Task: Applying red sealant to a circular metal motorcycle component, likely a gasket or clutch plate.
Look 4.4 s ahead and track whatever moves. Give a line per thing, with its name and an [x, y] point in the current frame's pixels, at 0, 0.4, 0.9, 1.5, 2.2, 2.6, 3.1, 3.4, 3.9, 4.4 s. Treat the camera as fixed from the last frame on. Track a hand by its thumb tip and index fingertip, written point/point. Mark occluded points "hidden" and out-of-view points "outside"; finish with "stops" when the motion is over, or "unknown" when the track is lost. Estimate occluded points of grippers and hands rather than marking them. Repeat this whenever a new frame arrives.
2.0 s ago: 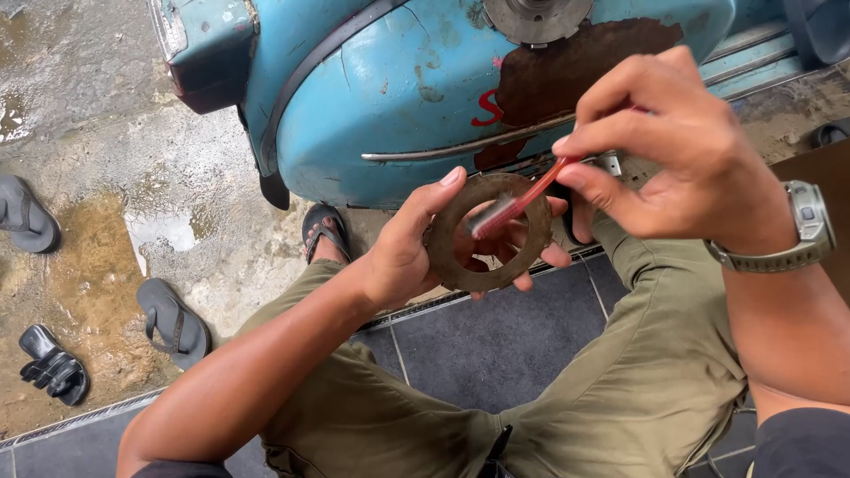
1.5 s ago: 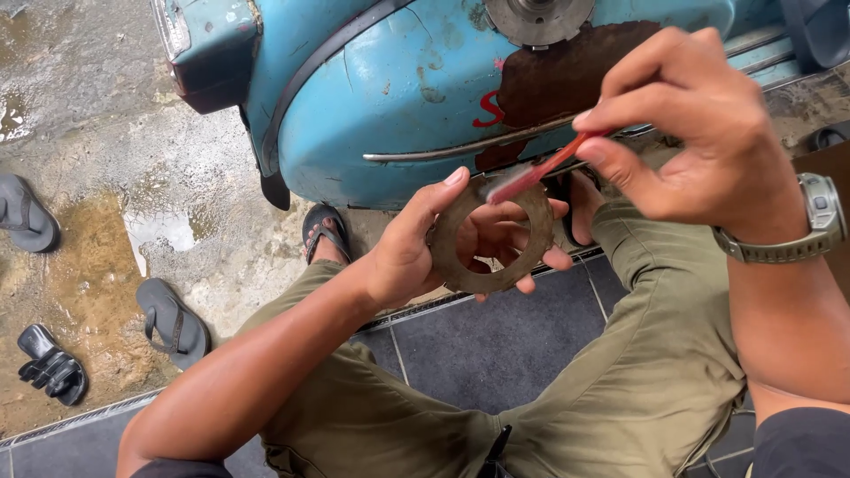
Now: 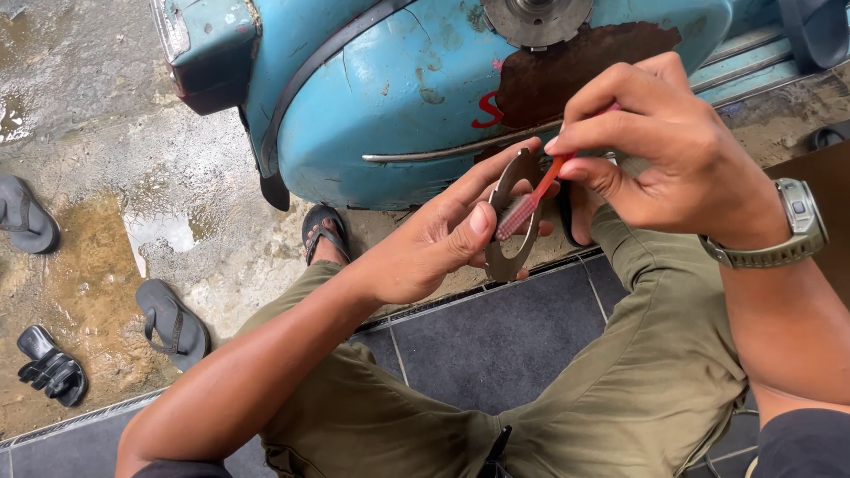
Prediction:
red toothbrush: [558, 163] [559, 157] [557, 164] [557, 166] [550, 175] [543, 170] [558, 139] [560, 145] [553, 157] [554, 145]
left hand: [486, 211]/[529, 144] [490, 223]/[528, 135] [491, 227]/[524, 132] [492, 216]/[524, 133] [492, 226]/[522, 129] [491, 218]/[511, 121] [491, 221]/[511, 120] [494, 240]/[511, 117] [490, 248]/[522, 117] [486, 228]/[509, 118]
right hand: [565, 172]/[557, 157] [568, 161]/[558, 148] [571, 162]/[555, 153] [568, 171]/[559, 155] [559, 183]/[549, 163] [553, 177]/[543, 158] [562, 152]/[558, 134] [565, 152]/[563, 130] [566, 162]/[554, 144] [562, 149]/[556, 133]

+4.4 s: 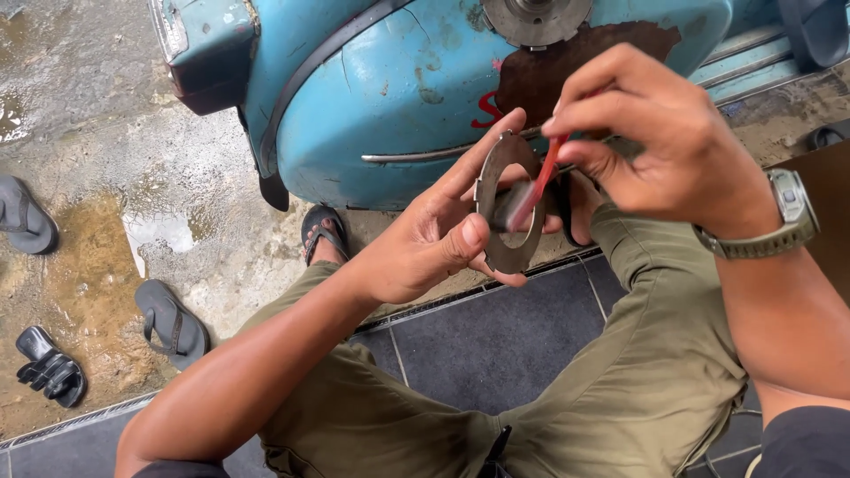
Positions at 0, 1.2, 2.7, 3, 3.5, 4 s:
metal clutch plate ring: [510, 203] [510, 203] [510, 202] [510, 200] [507, 190] [506, 185]
red toothbrush: [555, 145] [555, 146] [550, 165] [550, 164] [557, 142] [544, 164]
left hand: [487, 227]/[510, 117] [475, 228]/[517, 125] [477, 207]/[511, 116] [477, 208]/[509, 112] [473, 208]/[502, 114] [464, 192]/[506, 111]
right hand: [563, 149]/[557, 133] [566, 149]/[558, 132] [558, 176]/[555, 158] [558, 176]/[552, 158] [562, 148]/[565, 129] [551, 171]/[550, 155]

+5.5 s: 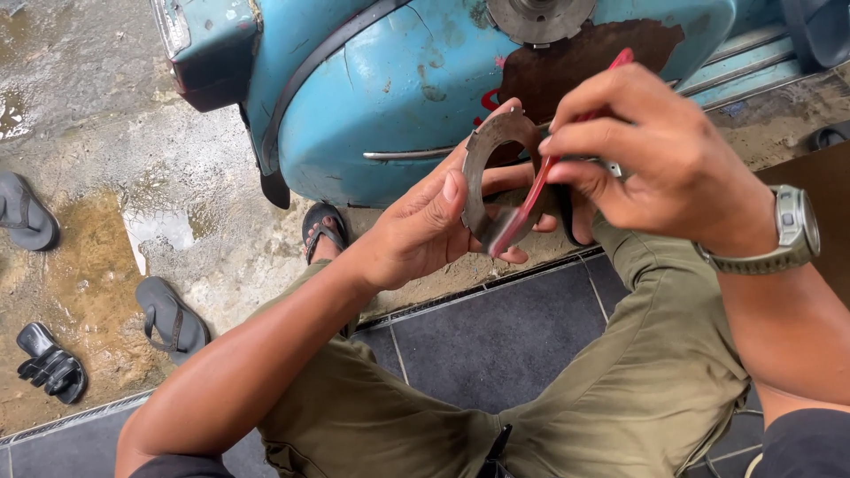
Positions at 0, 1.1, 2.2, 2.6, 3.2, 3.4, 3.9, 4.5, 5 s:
metal clutch plate ring: [505, 182] [501, 177] [494, 170] [490, 165] [491, 161] [489, 159] [488, 162] [482, 159] [478, 155]
red toothbrush: [549, 159] [547, 154] [555, 147] [552, 154] [565, 139] [558, 145] [557, 147] [561, 136] [563, 137]
left hand: [456, 178]/[512, 111] [455, 181]/[507, 106] [439, 177]/[494, 92] [438, 182]/[490, 88] [439, 183]/[490, 88] [438, 179]/[489, 85] [432, 179]/[490, 87] [426, 182]/[488, 85] [416, 179]/[483, 106]
right hand: [558, 167]/[556, 154] [559, 159]/[553, 144] [567, 152]/[563, 132] [560, 164]/[556, 141] [567, 148]/[574, 127] [564, 154]/[566, 132] [563, 156]/[565, 133] [563, 142]/[572, 124] [566, 141]/[574, 123]

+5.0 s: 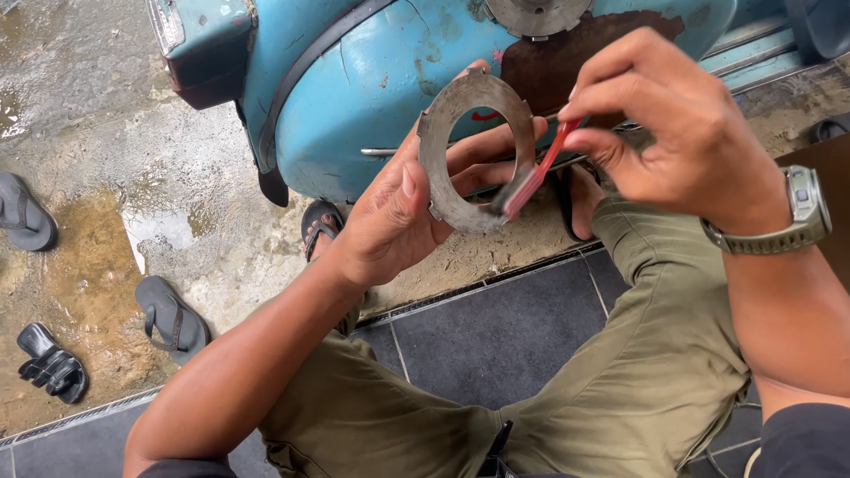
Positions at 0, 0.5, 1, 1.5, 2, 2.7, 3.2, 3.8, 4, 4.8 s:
red toothbrush: [562, 134] [566, 126] [558, 134] [571, 112] [563, 135] [567, 131] [576, 107] [576, 107] [567, 123] [573, 119]
left hand: [414, 176]/[482, 102] [411, 184]/[477, 76] [410, 178]/[476, 75] [402, 181]/[469, 74] [405, 190]/[475, 72] [411, 199]/[473, 69] [407, 198]/[468, 71] [405, 201]/[467, 70] [407, 199]/[465, 71] [407, 200]/[472, 73]
right hand: [565, 138]/[574, 119] [566, 133]/[575, 113] [563, 142]/[567, 121] [570, 117]/[583, 100] [566, 142]/[573, 118] [571, 137]/[579, 115] [576, 110]/[591, 91] [576, 111]/[588, 93] [568, 131]/[578, 112] [569, 126]/[581, 106]

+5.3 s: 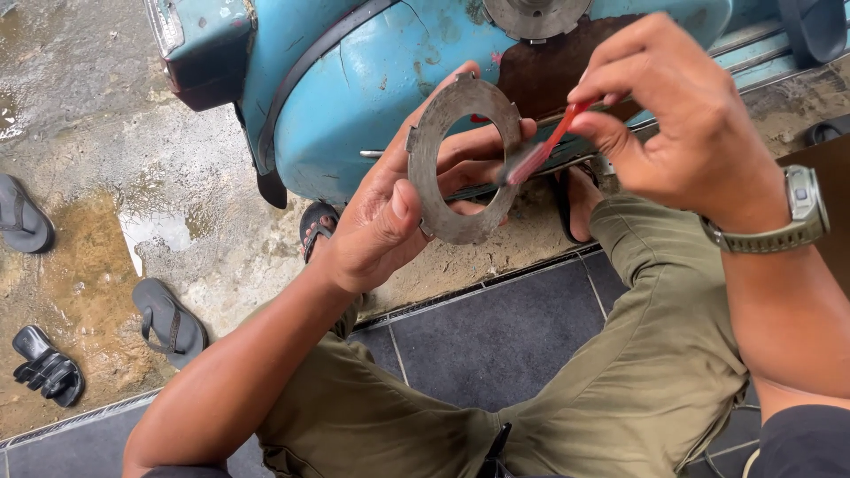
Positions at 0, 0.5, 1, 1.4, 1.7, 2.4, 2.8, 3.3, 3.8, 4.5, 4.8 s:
metal clutch plate ring: [465, 159] [472, 167] [477, 176] [473, 175] [475, 176] [473, 177] stops
red toothbrush: [571, 113] [568, 121] [566, 127] [568, 124] [569, 123] [579, 109] [582, 108] [567, 129] [575, 112] [574, 122] [577, 115]
left hand: [408, 198]/[468, 78] [421, 198]/[477, 85] [425, 208]/[489, 100] [415, 204]/[494, 122] [414, 200]/[499, 124] [412, 197]/[497, 134] [413, 194]/[499, 128] [412, 194]/[496, 115] [407, 197]/[496, 116] [414, 197]/[500, 141] [410, 196]/[496, 142]
right hand: [569, 120]/[581, 101] [569, 130]/[579, 108] [570, 136]/[571, 113] [569, 133]/[573, 110] [569, 132]/[575, 108] [577, 114]/[584, 96] [581, 116]/[590, 95] [569, 137]/[571, 113] [571, 119]/[583, 97] [572, 131]/[581, 108] [575, 122]/[581, 102]

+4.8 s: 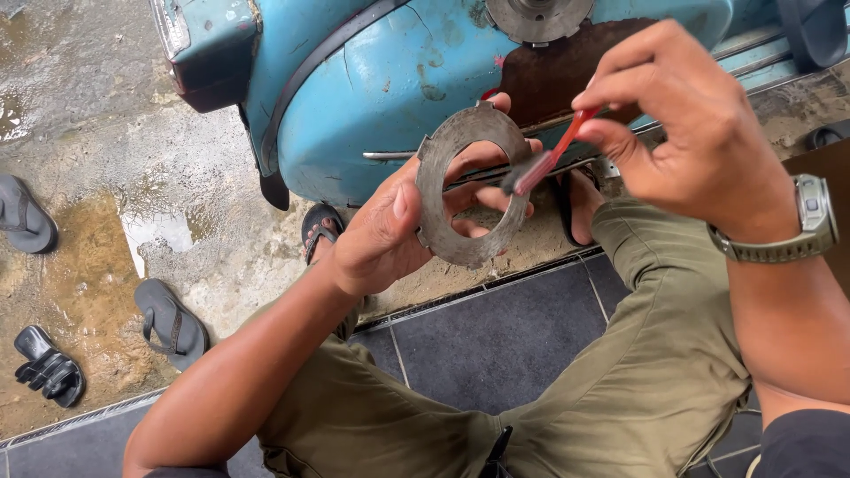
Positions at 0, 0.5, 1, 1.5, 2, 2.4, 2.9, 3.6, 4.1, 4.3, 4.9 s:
left hand: [413, 199]/[498, 145] [415, 201]/[498, 148] [416, 207]/[505, 156] [417, 204]/[510, 160] [414, 206]/[507, 158] [413, 211]/[509, 165] [412, 207]/[504, 155] [415, 235]/[508, 165] [414, 242]/[510, 146] [420, 249]/[511, 148] [415, 232]/[499, 153]
right hand: [577, 126]/[583, 106] [580, 118]/[588, 101] [576, 138]/[578, 115] [578, 122]/[589, 102] [580, 124]/[589, 104] [582, 119]/[591, 100] [583, 120]/[592, 101] [588, 119]/[600, 99] [586, 120]/[597, 99] [582, 134]/[591, 109] [583, 128]/[592, 105]

